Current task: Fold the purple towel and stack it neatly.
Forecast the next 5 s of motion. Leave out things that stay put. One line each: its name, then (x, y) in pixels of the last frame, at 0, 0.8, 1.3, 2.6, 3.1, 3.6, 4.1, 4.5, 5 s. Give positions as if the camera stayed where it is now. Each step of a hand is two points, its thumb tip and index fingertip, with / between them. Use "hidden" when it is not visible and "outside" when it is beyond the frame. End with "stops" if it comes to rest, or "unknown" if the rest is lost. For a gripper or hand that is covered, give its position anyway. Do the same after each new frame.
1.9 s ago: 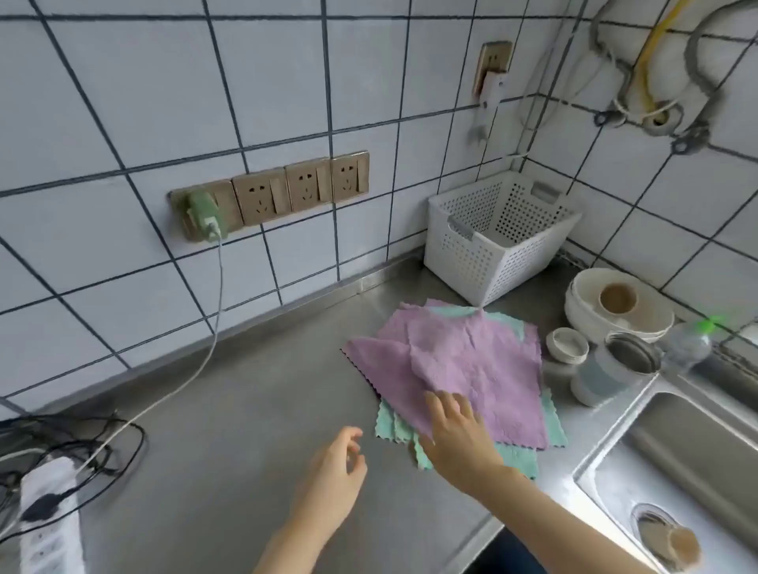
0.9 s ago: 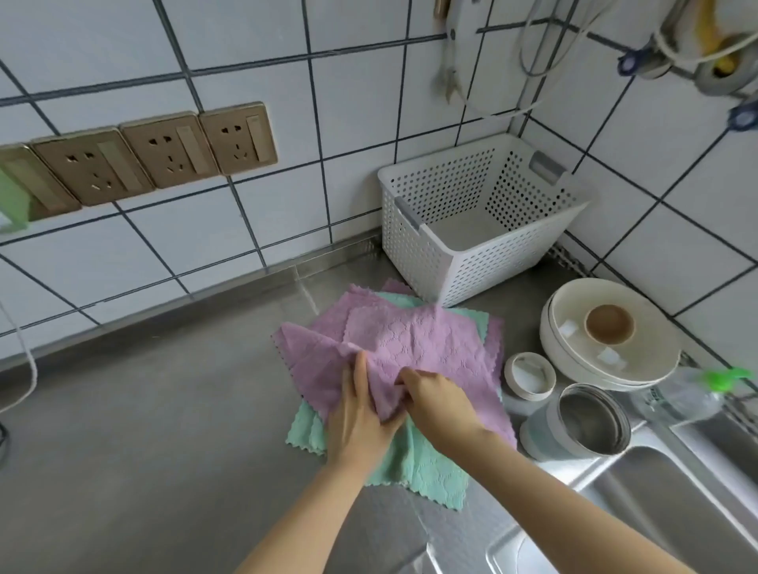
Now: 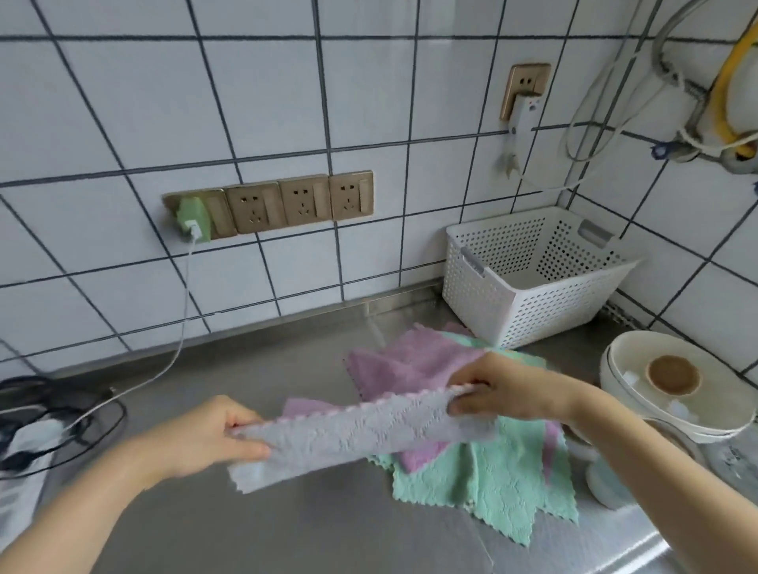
purple towel with grey back: (361, 436) (272, 522) outside outside (267, 532) (270, 549) outside outside outside
left hand: (283, 458)/(231, 460) (179, 474)/(173, 467) outside outside (166, 511)/(166, 521) (181, 533)/(168, 514) outside/(222, 568) outside/(286, 556) outside
right hand: (446, 406)/(466, 410) (339, 406)/(344, 417) outside (338, 498)/(350, 506) (342, 448)/(348, 446) (350, 455)/(357, 435) (356, 559)/(340, 546) outside (380, 555)/(358, 529)

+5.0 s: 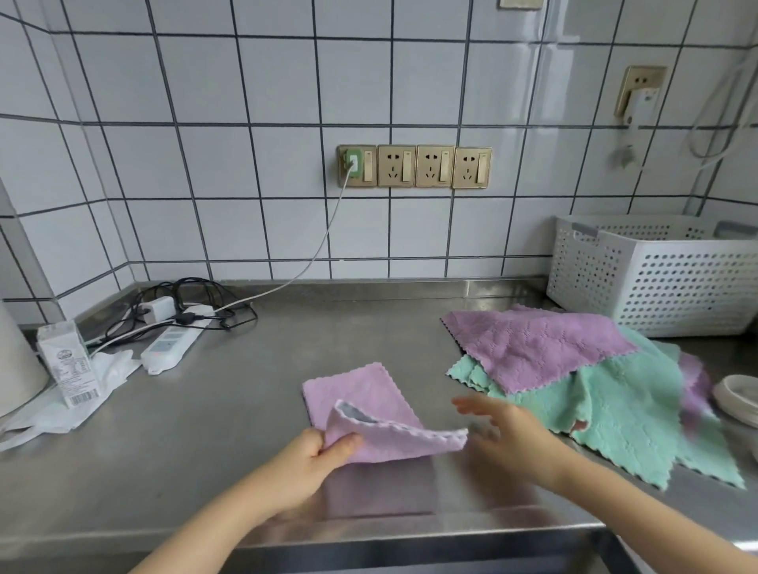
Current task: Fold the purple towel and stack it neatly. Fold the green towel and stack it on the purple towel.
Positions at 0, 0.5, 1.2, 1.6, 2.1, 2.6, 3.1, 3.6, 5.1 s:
purple towel with grey back: (373, 420) (352, 421) (361, 427) (354, 428) (360, 427) (317, 393) (248, 361) (240, 359) (240, 359)
green towel with pink back: (610, 400) (610, 400) (610, 400) (610, 400) (610, 400) (610, 400) (610, 400) (610, 400) (647, 287)
left hand: (363, 436)/(333, 462) (322, 402)/(312, 434) (323, 411)/(313, 413) (340, 432)/(337, 408) (328, 426)/(314, 385) (269, 389)/(271, 357) (215, 355)/(213, 338) (267, 351)/(280, 355) (567, 259)/(558, 266)
right hand: (473, 437)/(452, 405) (382, 415)/(414, 433) (401, 406)/(413, 422) (374, 420)/(375, 399) (392, 444)/(400, 416) (358, 399)/(364, 362) (285, 349)/(286, 345) (377, 367)/(365, 360) (650, 212)/(656, 219)

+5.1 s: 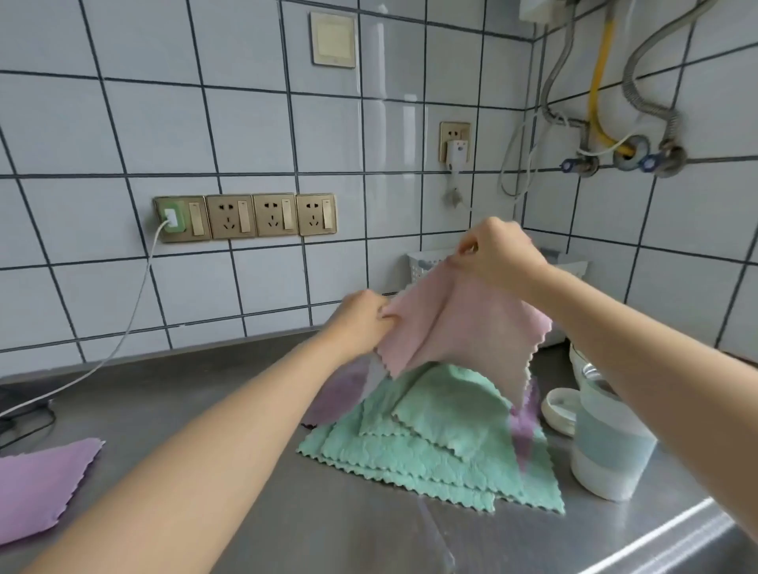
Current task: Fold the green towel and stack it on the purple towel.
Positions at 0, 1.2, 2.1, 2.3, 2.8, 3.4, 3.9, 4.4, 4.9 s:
green towel with pink back: (468, 325) (144, 449) (207, 569) (195, 573) outside outside outside (204, 533) (204, 524)
left hand: (390, 309)/(377, 320) outside (117, 506)/(128, 463) outside/(174, 549) outside outside outside (67, 534)/(22, 571) (61, 522)/(41, 554)
right hand: (450, 258)/(456, 265) (284, 340)/(312, 349) (298, 427)/(287, 417) (244, 520)/(252, 491) outside outside outside (305, 467)/(316, 485) (307, 457)/(313, 470)

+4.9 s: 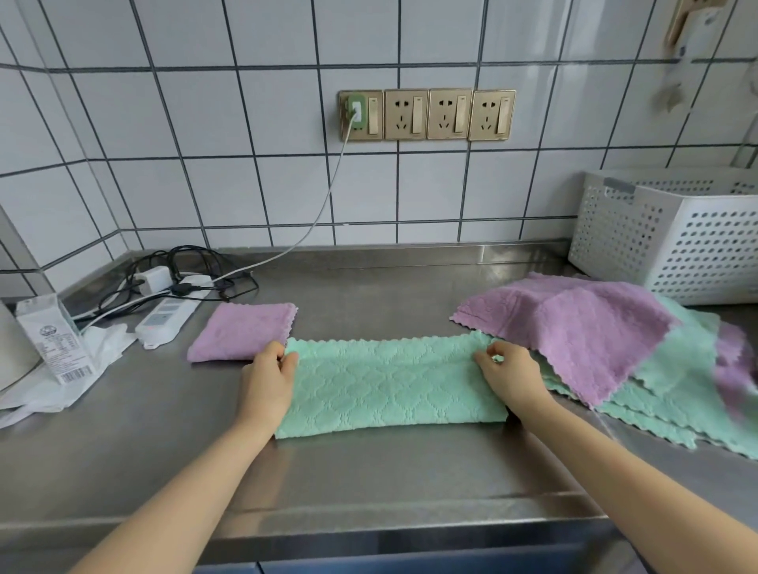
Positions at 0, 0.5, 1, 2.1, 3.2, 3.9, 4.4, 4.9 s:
green towel with pink back: (388, 385) (391, 385) (393, 387) (360, 413) (367, 418) (367, 414) (359, 418) (366, 410)
left hand: (291, 354)/(283, 372) (289, 355)/(281, 374) (295, 371)/(288, 354) (423, 459)/(433, 392) (327, 399)/(318, 422) (318, 405)/(303, 369) (336, 436)/(323, 390) (336, 411)/(293, 371)
right hand: (478, 353)/(482, 366) (481, 352)/(485, 359) (486, 350)/(494, 363) (453, 467)/(453, 468) (400, 369)/(414, 394) (397, 358)/(418, 382) (399, 404)/(385, 370) (415, 397)/(411, 373)

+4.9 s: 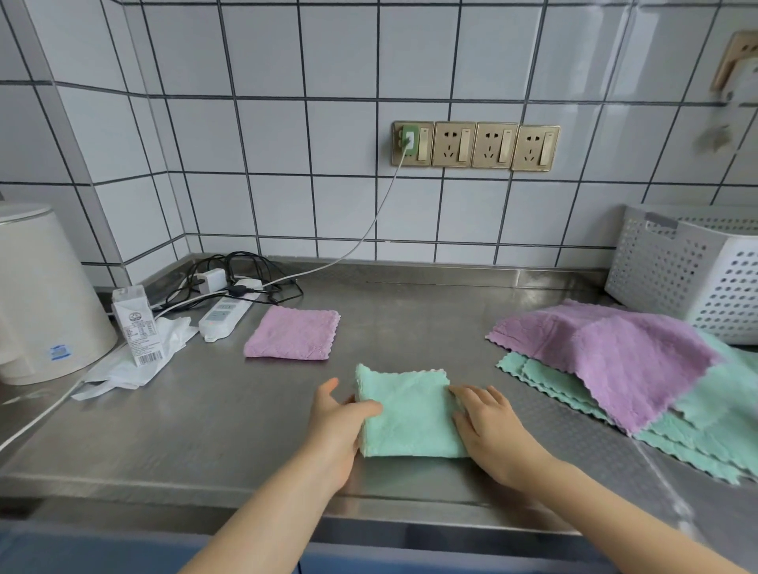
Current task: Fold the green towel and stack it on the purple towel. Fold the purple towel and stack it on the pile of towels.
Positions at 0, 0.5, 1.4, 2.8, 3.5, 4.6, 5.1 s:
green towel with pink back: (410, 413) (316, 301) (293, 324) stops
purple towel with grey back: (610, 353) (610, 353) (610, 353) (580, 339) (527, 300) (416, 426) (416, 408)
left hand: (381, 411)/(341, 372) (285, 300)/(282, 278) (258, 328)/(260, 314) (583, 372)/(574, 332) (456, 261)/(481, 255) (363, 338)/(356, 300) (434, 511)/(439, 445)
right hand: (454, 406)/(449, 384) (358, 317)/(361, 286) (330, 334)/(319, 311) (610, 376)/(615, 371) (665, 244)/(655, 244) (508, 344)/(508, 323) (459, 495)/(450, 470)

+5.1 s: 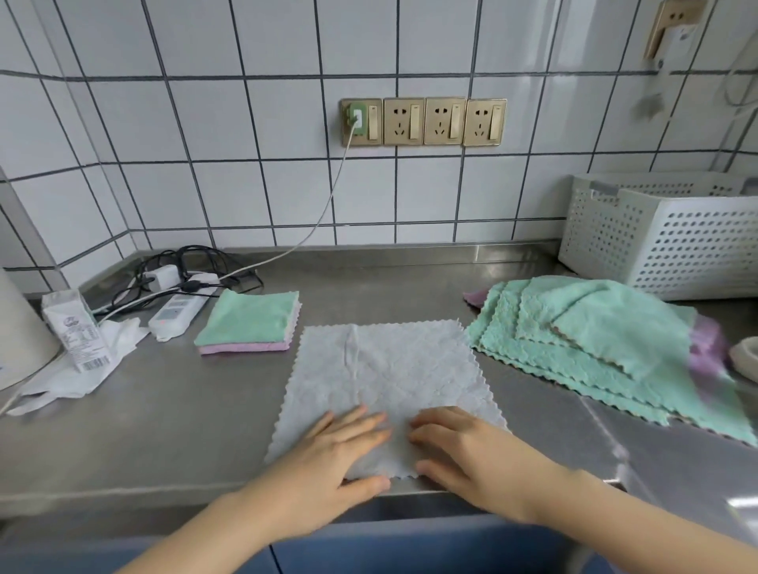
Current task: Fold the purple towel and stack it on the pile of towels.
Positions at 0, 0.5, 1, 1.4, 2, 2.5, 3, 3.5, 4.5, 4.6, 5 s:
purple towel with grey back: (385, 388) (386, 389) (385, 387) (384, 411) (386, 401) (387, 398) (384, 395) (384, 402) (382, 420) (377, 416) (371, 417)
left hand: (390, 483)/(398, 420) (367, 475)/(377, 469) (331, 455)/(352, 432) (285, 436)/(293, 435) (291, 373)/(281, 389) (292, 368)/(282, 383) (405, 463)/(402, 405) (366, 483)/(361, 412) (373, 446)/(345, 471) (347, 426)/(330, 458) (329, 407)/(321, 430)
right hand: (415, 465)/(409, 443) (437, 462)/(431, 465) (485, 462)/(463, 444) (521, 424)/(511, 427) (476, 360)/(478, 370) (477, 362)/(480, 373) (423, 437)/(402, 428) (498, 435)/(490, 434) (423, 429)/(438, 448) (415, 416)/(454, 440) (406, 396)/(432, 416)

